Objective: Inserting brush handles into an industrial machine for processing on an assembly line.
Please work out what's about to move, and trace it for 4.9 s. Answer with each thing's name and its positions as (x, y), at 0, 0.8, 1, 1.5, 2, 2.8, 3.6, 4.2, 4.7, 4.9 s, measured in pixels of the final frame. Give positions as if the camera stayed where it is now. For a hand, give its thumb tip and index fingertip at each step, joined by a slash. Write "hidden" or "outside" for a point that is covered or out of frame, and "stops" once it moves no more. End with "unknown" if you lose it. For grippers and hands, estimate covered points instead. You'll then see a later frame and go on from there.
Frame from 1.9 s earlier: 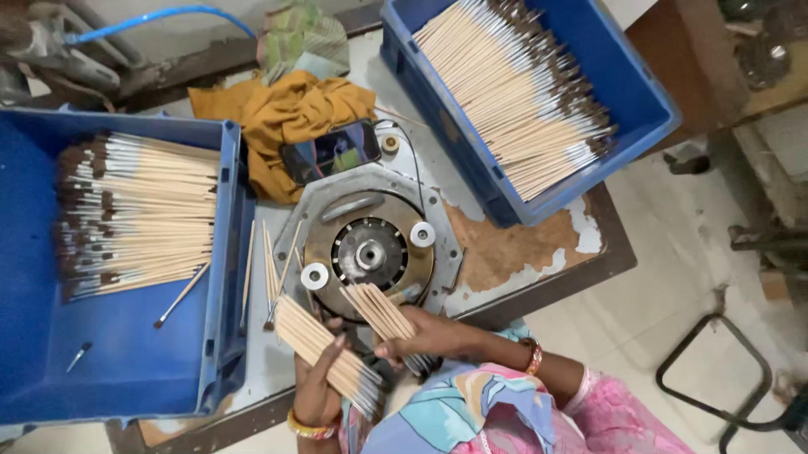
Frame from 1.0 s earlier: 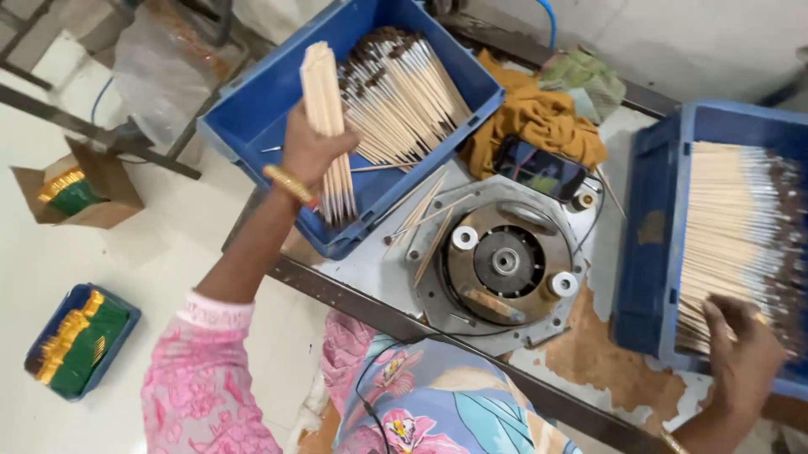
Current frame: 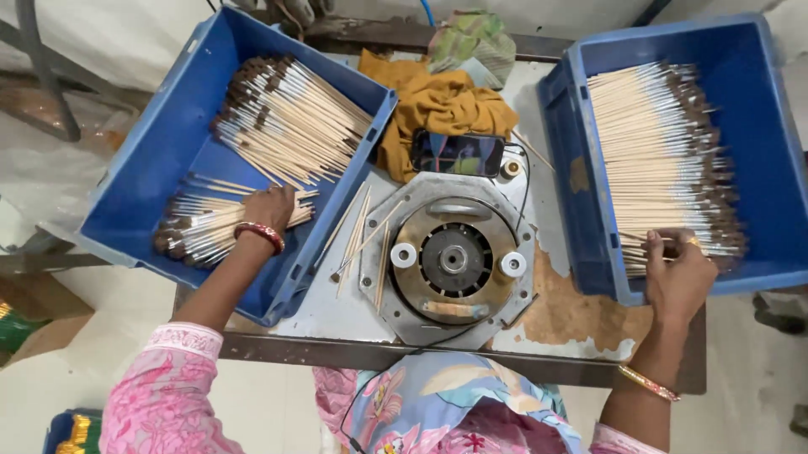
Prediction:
large bundle of wooden-handled brushes: (234, 227) (245, 226) (258, 237) (196, 224) (399, 350) (380, 336) (381, 350) (372, 353) (389, 338) (376, 340)
small bunch of wooden-handled brushes: hidden hidden hidden hidden hidden (452, 277) (487, 256) (463, 258) (420, 315) (500, 255)
left hand: (278, 210)/(276, 195) (270, 214)/(249, 192) (277, 227)/(261, 207) (177, 188)/(171, 178) (408, 322)/(406, 291) (393, 313)/(375, 288) (393, 328)/(383, 292) (365, 312)/(370, 306) (413, 332)/(408, 294) (385, 313)/(379, 295)
right hand: (654, 232)/(658, 241) (655, 237)/(658, 244) (652, 236)/(656, 243) (657, 234)/(661, 237) (382, 302)/(391, 289) (458, 273)/(460, 271) (460, 273)/(456, 273) (476, 266)/(475, 254) (431, 317)/(433, 304) (490, 276)/(483, 261)

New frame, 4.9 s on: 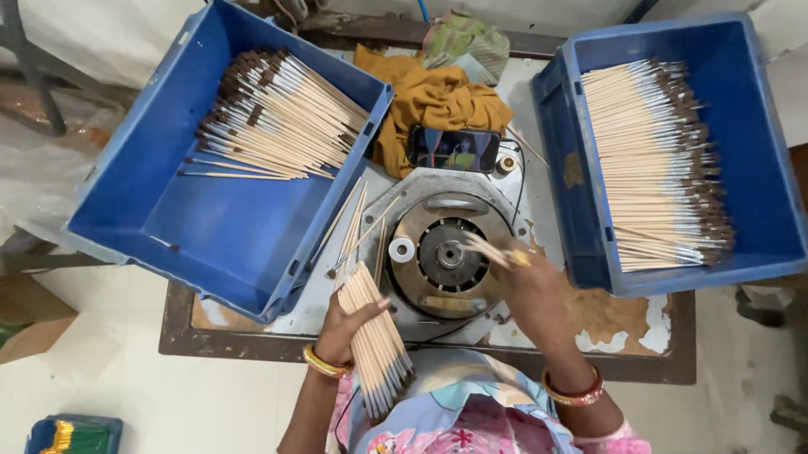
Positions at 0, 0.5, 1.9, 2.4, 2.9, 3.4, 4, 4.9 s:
large bundle of wooden-handled brushes: (374, 340) (379, 352) (366, 358) (374, 350) (373, 354) (373, 353) (383, 347) (380, 347)
small bunch of wooden-handled brushes: (495, 253) (460, 275) (451, 263) (484, 278) (458, 271) (456, 260) (429, 309) (471, 275)
left hand: (382, 313)/(375, 296) (397, 329)/(382, 291) (374, 339)/(366, 317) (392, 326)/(385, 299) (381, 333)/(375, 313) (375, 317)/(371, 302) (401, 333)/(397, 303) (396, 328)/(392, 296)
right hand: (486, 275)/(478, 260) (447, 293)/(438, 275) (464, 272)/(458, 255) (474, 299)/(472, 278) (462, 286)/(451, 273) (477, 277)/(471, 251) (446, 320)/(445, 308) (458, 292)/(466, 276)

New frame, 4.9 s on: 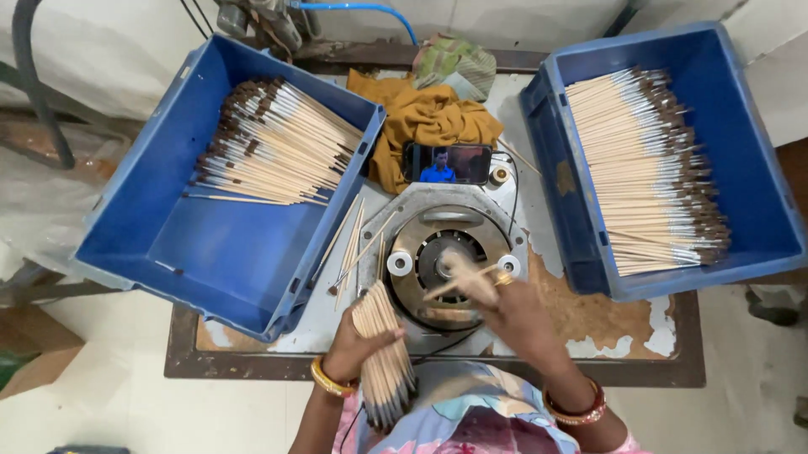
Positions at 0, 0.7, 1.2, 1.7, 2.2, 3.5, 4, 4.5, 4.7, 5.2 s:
small bunch of wooden-handled brushes: (470, 279) (411, 325) (453, 273) (459, 298) (456, 275) (468, 263) (441, 290) (452, 276) (454, 274) (468, 266)
left hand: (398, 334)/(393, 303) (411, 342)/(404, 307) (370, 334)/(369, 324) (401, 337)/(391, 307) (380, 342)/(375, 329) (388, 319)/(380, 307) (395, 331)/(386, 311) (367, 322)/(371, 315) (377, 335)/(374, 323) (389, 328)/(387, 319)
right hand: (457, 296)/(465, 280) (431, 330)/(429, 309) (465, 281)/(460, 260) (461, 315)/(459, 302) (461, 283)/(454, 261) (474, 280)/(471, 262) (437, 297)/(432, 273) (468, 280)/(460, 254) (463, 281)/(457, 260) (475, 280)/(473, 262)

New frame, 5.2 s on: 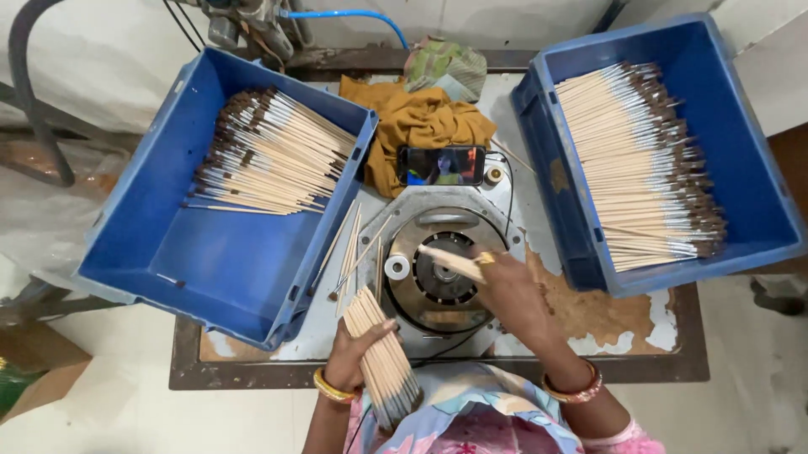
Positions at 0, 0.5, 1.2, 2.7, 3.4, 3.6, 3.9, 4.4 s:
small bunch of wooden-handled brushes: (463, 266) (442, 289) (447, 270) (448, 278) (466, 266) (454, 275) (440, 293) (454, 273)
right hand: (470, 281)/(468, 263) (443, 300)/(442, 281) (459, 278)/(452, 257) (464, 282)/(456, 257) (468, 286)/(470, 275) (463, 278)/(455, 251) (435, 298)/(434, 278) (463, 274)/(458, 257)

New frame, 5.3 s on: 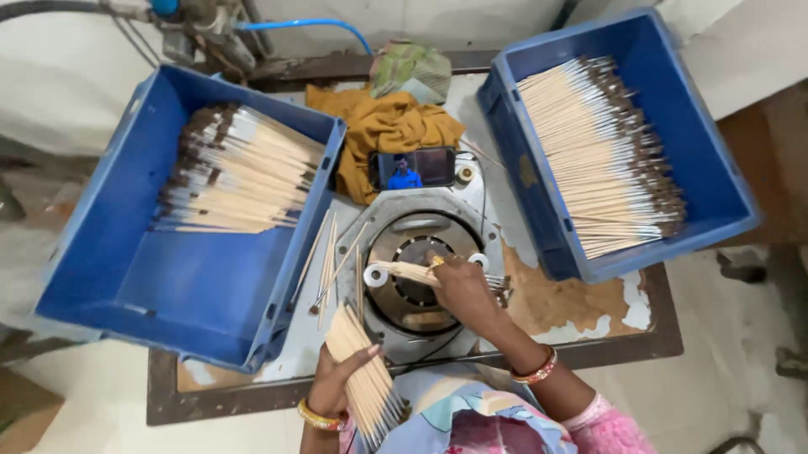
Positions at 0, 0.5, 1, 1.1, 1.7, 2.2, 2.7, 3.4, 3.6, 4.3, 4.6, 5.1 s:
large bundle of wooden-handled brushes: (366, 375) (364, 375) (362, 375) (362, 375) (368, 365) (372, 361) (373, 368) (396, 362) (395, 366) (362, 354) (372, 369) (375, 376)
small bunch of wooden-handled brushes: (429, 275) (426, 299) (428, 282) (406, 308) (437, 274) (431, 316) (435, 276) (453, 301) (450, 302) (455, 332) (621, 183) (596, 205)
right hand: (438, 285)/(430, 260) (434, 318)/(433, 293) (434, 296)/(427, 275) (418, 316)/(408, 287) (437, 280)/(437, 263) (437, 321)/(440, 306) (440, 278)/(435, 254) (428, 307)/(438, 308) (427, 309)/(436, 309) (447, 349)/(442, 330) (600, 195)/(602, 181) (542, 204)/(546, 193)

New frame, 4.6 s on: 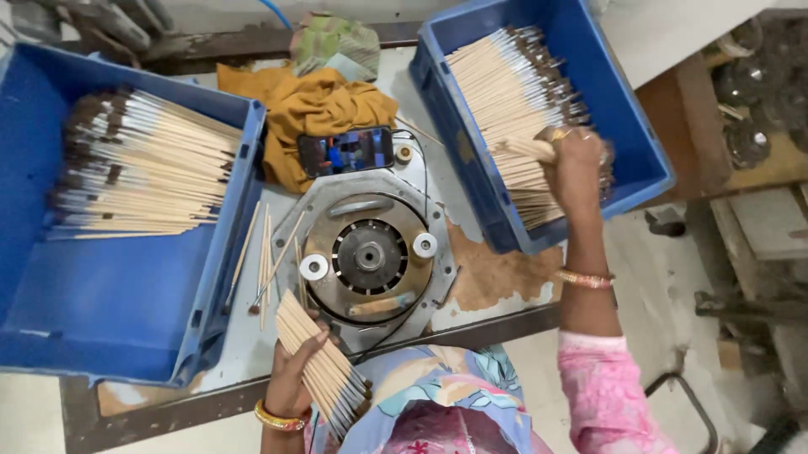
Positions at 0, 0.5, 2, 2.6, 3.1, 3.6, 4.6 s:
large bundle of wooden-handled brushes: (319, 363) (321, 371) (306, 352) (311, 363) (306, 373) (314, 365) (310, 363)
small bunch of wooden-handled brushes: (549, 151) (525, 176) hidden hidden hidden hidden hidden
small bunch of wooden-handled brushes: hidden hidden (402, 241) (334, 314) (371, 257) (394, 282) (377, 259)
left hand: (319, 335)/(314, 314) (333, 343)/(320, 316) (318, 330)/(310, 314) (331, 352)/(324, 330) (303, 346)/(305, 335) (330, 342)/(323, 321) (319, 338)/(312, 324)
right hand: (531, 165)/(531, 150) (475, 177)/(478, 166) (393, 268)/(389, 264) (362, 305)/(356, 292) (385, 267)/(378, 250) (386, 303)/(382, 293) (401, 261)/(386, 241)

